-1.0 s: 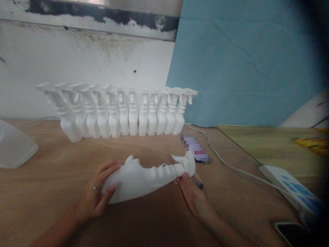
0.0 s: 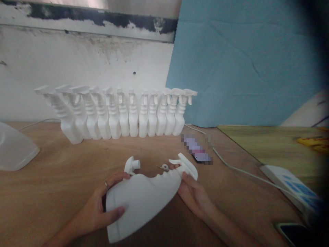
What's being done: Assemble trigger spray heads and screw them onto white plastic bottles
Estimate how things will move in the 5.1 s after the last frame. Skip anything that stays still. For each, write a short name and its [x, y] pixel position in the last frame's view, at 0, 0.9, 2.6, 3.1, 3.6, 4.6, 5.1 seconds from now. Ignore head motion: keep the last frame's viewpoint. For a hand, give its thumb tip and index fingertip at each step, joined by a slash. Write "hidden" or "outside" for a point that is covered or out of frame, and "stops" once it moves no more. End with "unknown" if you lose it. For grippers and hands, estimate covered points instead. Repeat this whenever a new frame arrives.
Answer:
white plastic bottle: [139, 202] hidden [27, 146] stops
white trigger spray head: [187, 167] [202, 165] [180, 159] [189, 150] [188, 147] [135, 176] [137, 179]
thin metal pick tool with dark handle: [161, 168] hidden [176, 173] [186, 172] [202, 164] [184, 202] [171, 210]
thin white dip tube: hidden [174, 173] [171, 220] [191, 218] [203, 213] [194, 191] [194, 191]
right hand: [183, 170]/[175, 166] [212, 173]/[193, 168] [184, 165]/[175, 164] [190, 155]/[187, 160] [191, 155]/[190, 146] [186, 205]/[170, 194] [164, 207]/[154, 202]

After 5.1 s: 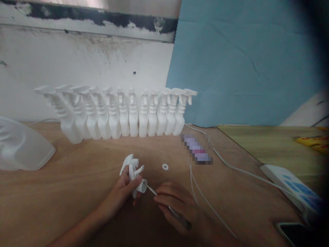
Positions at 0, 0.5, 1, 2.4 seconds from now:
white trigger spray head: [137, 178] [138, 192] [138, 189] [142, 191]
thin metal pick tool with dark handle: [171, 209] [172, 207] hidden [191, 185]
left hand: [142, 176]/[140, 170] [146, 186]/[143, 184] [141, 177]/[142, 179] [113, 156]/[112, 149]
right hand: [164, 207]/[154, 201] [167, 204]/[161, 215] [158, 233]/[148, 213] [182, 176]/[174, 179]

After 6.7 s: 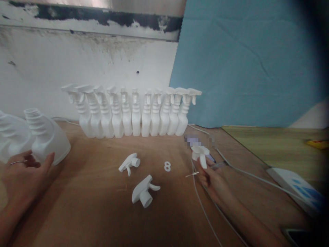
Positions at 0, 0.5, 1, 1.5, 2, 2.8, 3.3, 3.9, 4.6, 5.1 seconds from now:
white trigger spray head: [144, 190] [144, 190] [144, 190] [144, 190] [144, 170] stops
white trigger spray head: [200, 154] [200, 154] [203, 152] [185, 169] [162, 190] [138, 192] [142, 198] [138, 202] stops
thin metal pick tool with dark handle: [205, 170] [212, 167] [215, 166] [204, 186] [189, 204] [179, 214] [164, 211] [181, 213] [175, 221] [168, 224]
thin white dip tube: [222, 214] [226, 219] [225, 215] [230, 238] [219, 204] stops
right hand: [197, 161]/[199, 164] [199, 158]/[196, 152] [206, 156]/[205, 145] [190, 170]/[184, 157] [170, 193]/[165, 179] [175, 220]/[160, 207] [171, 216]/[158, 212] [175, 212]/[163, 218] [168, 217]/[156, 217] [165, 227]/[152, 218]

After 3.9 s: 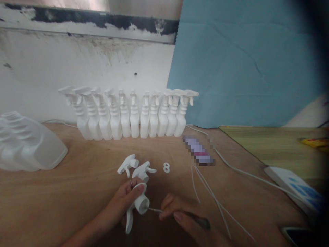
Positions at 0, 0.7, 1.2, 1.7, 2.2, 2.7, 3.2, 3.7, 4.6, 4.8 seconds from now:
white plastic bottle: [83, 123] [83, 123] [83, 123] [83, 123] [83, 123] [83, 123] [83, 123] [82, 121] [123, 179] [143, 208]
white trigger spray head: [137, 204] [137, 201] [137, 202] [121, 181] [106, 160] [114, 161] [123, 169] stops
white trigger spray head: [67, 92] [67, 92] [67, 92] [67, 92] [67, 92] [67, 92] [67, 92] [68, 92] [151, 146] [198, 177]
thin metal pick tool with dark handle: [180, 215] [174, 223] [167, 226] [183, 204] [186, 183] [195, 183] [193, 184] [192, 183] [195, 184] [207, 200]
small white ring gasket: hidden hidden hidden [161, 172] [168, 167] stops
left hand: [145, 183]/[143, 191] [142, 178]/[141, 187] [140, 179]/[144, 196] [120, 169]/[122, 171] [109, 154]/[104, 152] [116, 160]/[114, 153] [114, 156]/[112, 152] [87, 132]/[82, 128] unknown
right hand: [175, 214]/[163, 221] [167, 219]/[155, 220] [165, 230]/[151, 220] [179, 203]/[165, 194] [175, 178]/[168, 173] [190, 175]/[177, 178] [189, 174]/[177, 183] [190, 173]/[178, 184] [187, 178]/[178, 177] [184, 191]/[179, 182]

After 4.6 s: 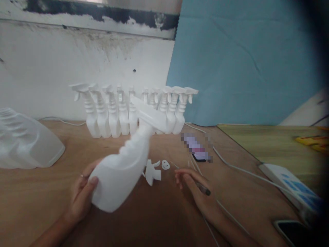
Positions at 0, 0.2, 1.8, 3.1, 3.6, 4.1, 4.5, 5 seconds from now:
white plastic bottle: [122, 178] [142, 204] [135, 218] [56, 141] [52, 140] stops
white trigger spray head: [137, 165] [137, 165] [137, 165] [137, 165] [137, 165] [137, 165] [134, 161] [132, 160]
white trigger spray head: [152, 172] [152, 172] [152, 172] [152, 172] [152, 172] [152, 172] [150, 161] [149, 160]
white trigger spray head: [149, 143] [197, 173] [205, 180] [192, 152] [196, 148] [199, 147] [191, 155] [154, 191]
thin metal pick tool with dark handle: [193, 180] [205, 196] [173, 179] [199, 171] [210, 169] [209, 166] [204, 176] [179, 202]
thin white dip tube: hidden hidden hidden [207, 214] [208, 213] [205, 186] [202, 210] [192, 174]
right hand: [185, 175]/[177, 174] [182, 188]/[177, 179] [206, 193]/[191, 175] [197, 158]/[193, 161] [195, 157]/[193, 159] [198, 157]/[197, 148] [192, 166]/[190, 154] [164, 209]/[157, 187]

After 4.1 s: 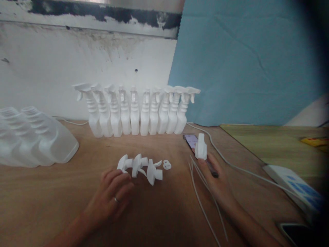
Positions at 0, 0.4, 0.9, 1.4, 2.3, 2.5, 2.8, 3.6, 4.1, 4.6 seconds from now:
white trigger spray head: [139, 164] [135, 160] stops
white trigger spray head: [153, 172] [151, 160] stops
white trigger spray head: [201, 148] [193, 155] [156, 192] [141, 179] [146, 189] [144, 189] [143, 187] [143, 183] [149, 192] [151, 188]
thin metal pick tool with dark handle: [211, 167] [205, 176] [180, 201] [183, 199] [184, 214] [181, 210] [178, 218] [174, 192] [192, 179] [190, 184]
thin white dip tube: [207, 187] [203, 210] [194, 174] [194, 174] [194, 174] [194, 174] [194, 174] [194, 174] hidden hidden
small white ring gasket: hidden hidden hidden hidden hidden hidden hidden [165, 175] [167, 165] [167, 165]
left hand: [126, 190]/[133, 186] [152, 190]/[158, 172] [157, 196]/[157, 183] [141, 170]/[143, 177] [152, 183]/[151, 183] [148, 180]/[147, 183] [148, 176]/[146, 180] [144, 173]/[146, 178] [154, 194]/[153, 188] [144, 186]/[149, 170]
right hand: [200, 157]/[199, 148] [193, 166]/[191, 154] [166, 209]/[159, 186] [179, 201]/[169, 193] [174, 211]/[167, 214] [174, 208]/[168, 213] [170, 217]/[161, 213] [179, 211]/[168, 197] [184, 172]/[174, 170] [187, 170]/[179, 185]

